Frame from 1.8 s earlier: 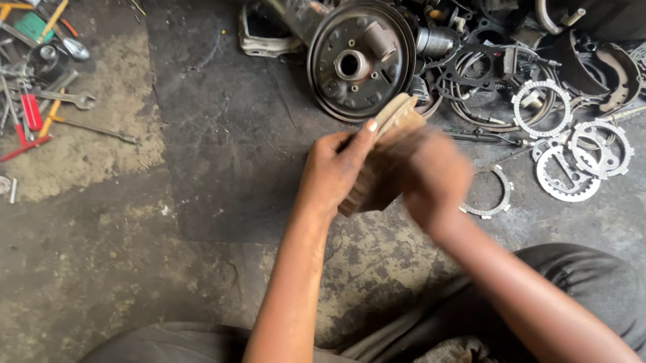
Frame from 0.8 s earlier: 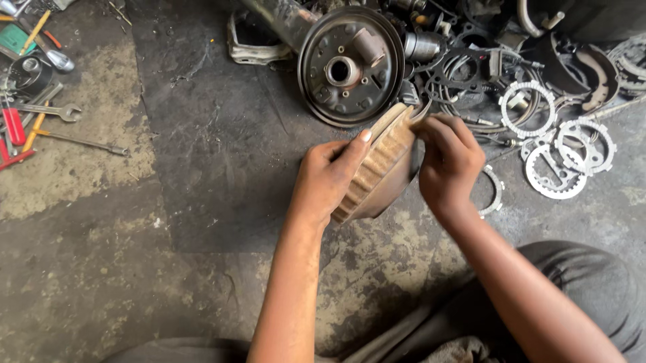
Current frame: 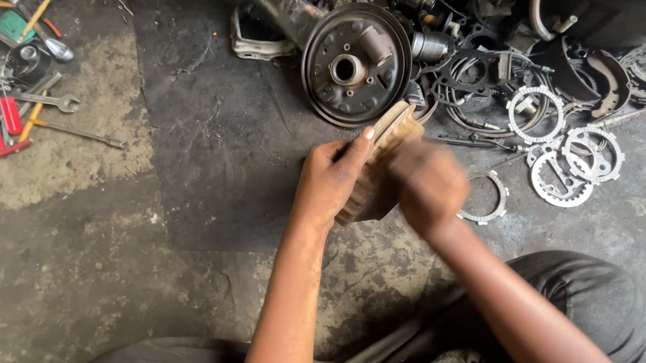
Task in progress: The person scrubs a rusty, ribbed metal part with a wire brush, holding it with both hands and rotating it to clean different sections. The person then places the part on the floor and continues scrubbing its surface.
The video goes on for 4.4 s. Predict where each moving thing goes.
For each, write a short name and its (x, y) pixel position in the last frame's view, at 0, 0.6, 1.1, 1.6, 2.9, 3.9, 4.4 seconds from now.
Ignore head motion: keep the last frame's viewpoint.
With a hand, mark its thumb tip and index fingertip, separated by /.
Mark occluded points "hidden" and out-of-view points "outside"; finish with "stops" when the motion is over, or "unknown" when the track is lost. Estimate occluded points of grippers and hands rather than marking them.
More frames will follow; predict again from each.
rusty ribbed brake drum: (376, 165) (371, 151) (378, 157) (382, 161) (363, 155) (387, 162) (379, 159)
small folded piece of brown sandpaper: hidden hidden hidden (386, 164) hidden (441, 128) (457, 123)
left hand: (368, 128)/(374, 151) (339, 117)/(359, 145) (368, 120)/(369, 165) (376, 125)/(381, 156) (344, 126)/(358, 160) (374, 134)/(370, 176) (356, 128)/(363, 170)
right hand: (402, 155)/(393, 156) (353, 240)/(343, 237) (398, 151)/(392, 149) (401, 169)/(401, 163) (368, 147)/(371, 129) (462, 105)/(455, 101) (479, 116)/(466, 99)

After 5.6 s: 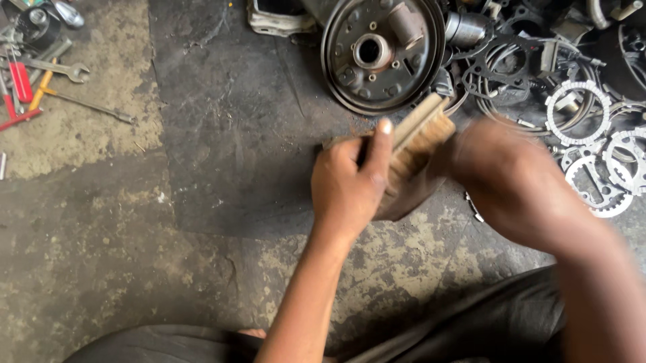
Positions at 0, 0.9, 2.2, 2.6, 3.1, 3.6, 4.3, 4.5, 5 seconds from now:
rusty ribbed brake drum: (410, 161) (431, 158) (392, 158) (377, 157) (359, 155) (339, 176) (338, 176) (340, 171) (379, 163)
small folded piece of brown sandpaper: hidden (458, 163) (450, 128) (441, 133) (431, 140) (422, 156) (422, 154) (426, 147) hidden
left hand: (386, 120)/(387, 165) (419, 121)/(395, 173) (354, 120)/(355, 161) (323, 123)/(333, 163) (282, 114)/(288, 154) (249, 127)/(258, 157) (241, 126)/(257, 151) (230, 129)/(277, 155) (285, 120)/(303, 134)
right hand: (440, 173)/(428, 167) (460, 170)/(453, 164) (455, 120)/(441, 110) (445, 129)/(433, 120) (441, 131)/(424, 126) (429, 147)/(418, 155) (426, 144)/(416, 154) (431, 141)/(420, 148) (450, 117)/(433, 117)

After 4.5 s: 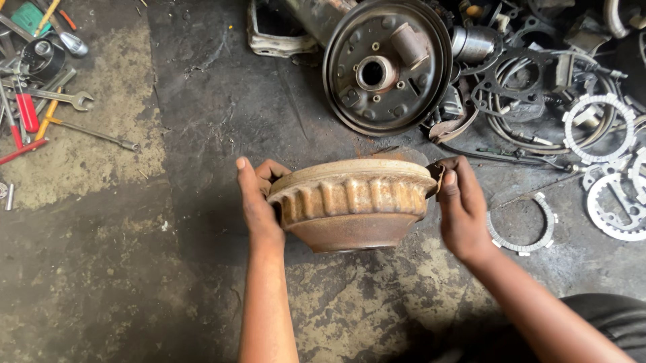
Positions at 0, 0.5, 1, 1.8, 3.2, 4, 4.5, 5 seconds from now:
rusty ribbed brake drum: (350, 205) (391, 194) (410, 197) (420, 207) (389, 222) (383, 187) (378, 186) (375, 183)
small folded piece of brown sandpaper: (440, 179) hidden hidden (517, 148) (442, 158) (449, 150) (447, 155) (438, 175)
left hand: (237, 163)/(286, 187) (294, 157)/(311, 164) (337, 179)/(327, 149) (326, 182)/(355, 178) (310, 151)/(326, 195) (404, 207)/(346, 148) (403, 196)/(347, 149) (401, 185)/(343, 148)
right hand: (446, 174)/(434, 179) (465, 145)/(447, 144) (466, 157)/(444, 165) (537, 141)/(518, 151) (454, 148)/(437, 152) (457, 141)/(451, 150) (456, 143)/(448, 151) (473, 157)/(472, 158)

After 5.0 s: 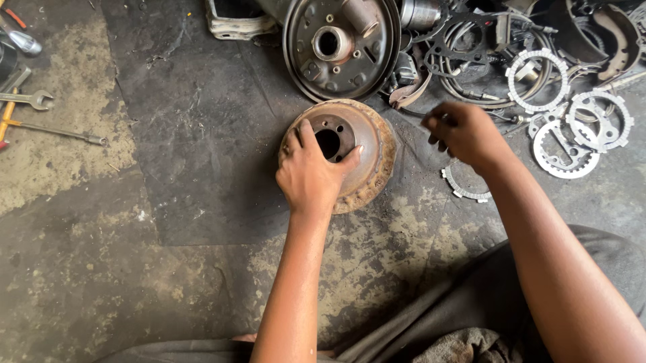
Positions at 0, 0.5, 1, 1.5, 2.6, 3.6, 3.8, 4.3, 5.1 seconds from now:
small folded piece of brown sandpaper: (397, 144) (389, 164) (428, 162) (387, 163) (391, 165) (432, 175) (428, 176) hidden hidden
right hand: (426, 122)/(426, 124) (390, 165)/(401, 160) (422, 161)/(432, 155) (393, 174)/(385, 166) (398, 166)/(397, 154) (441, 173)/(449, 159) (427, 181)/(428, 158) (420, 154)/(422, 148) (415, 146)/(423, 146)

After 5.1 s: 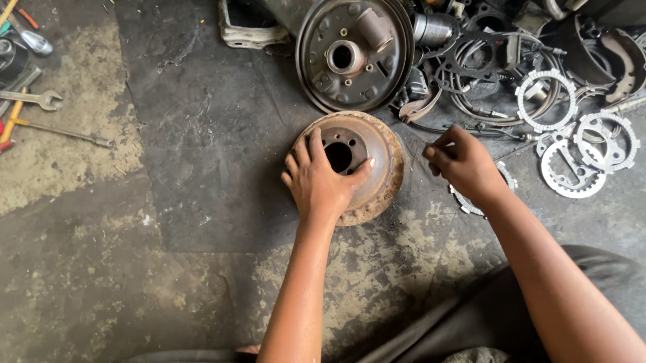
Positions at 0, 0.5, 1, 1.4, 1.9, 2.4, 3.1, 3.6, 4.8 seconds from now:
small folded piece of brown sandpaper: hidden (418, 184) (418, 184) (418, 184) (418, 184) (418, 184) (418, 184) (422, 168) (405, 167)
right hand: (425, 154)/(432, 154) (402, 169)/(413, 172) (414, 163)/(410, 168) (401, 170)/(411, 167) (419, 160)/(415, 153) (406, 167)/(400, 162) (441, 176)/(442, 167) (425, 173)/(431, 160) (406, 164)/(420, 163)

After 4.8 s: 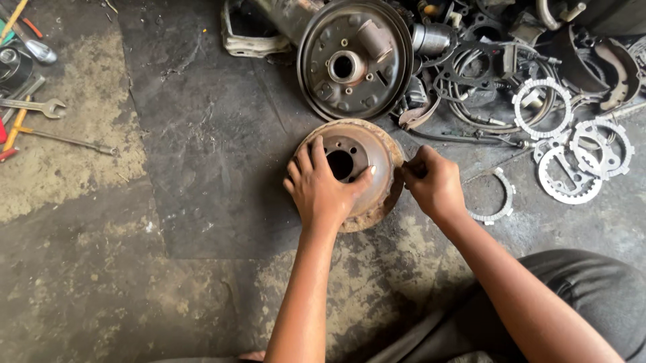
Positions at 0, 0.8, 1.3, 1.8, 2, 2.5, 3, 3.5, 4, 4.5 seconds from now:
small folded piece of brown sandpaper: (401, 173) (406, 171) (405, 172) (403, 174) (403, 174) (401, 171) (399, 161) (418, 176) (404, 165) hidden
left hand: (370, 173)/(317, 137) (377, 172)/(321, 138) (376, 173)/(323, 140) (374, 170)/(319, 136) (373, 171)/(318, 136) (376, 175)/(320, 140) (374, 171)/(320, 138) (377, 170)/(321, 134) (385, 180)/(325, 139) (395, 171)/(331, 135)
right hand: (401, 171)/(415, 169) (407, 175)/(420, 175) (408, 179)/(419, 178) (449, 155)/(447, 154) (410, 179)/(416, 175) (408, 171)/(418, 171) (406, 165)/(418, 163) (425, 175)/(431, 181) (411, 163)/(418, 167) (414, 147)/(430, 146)

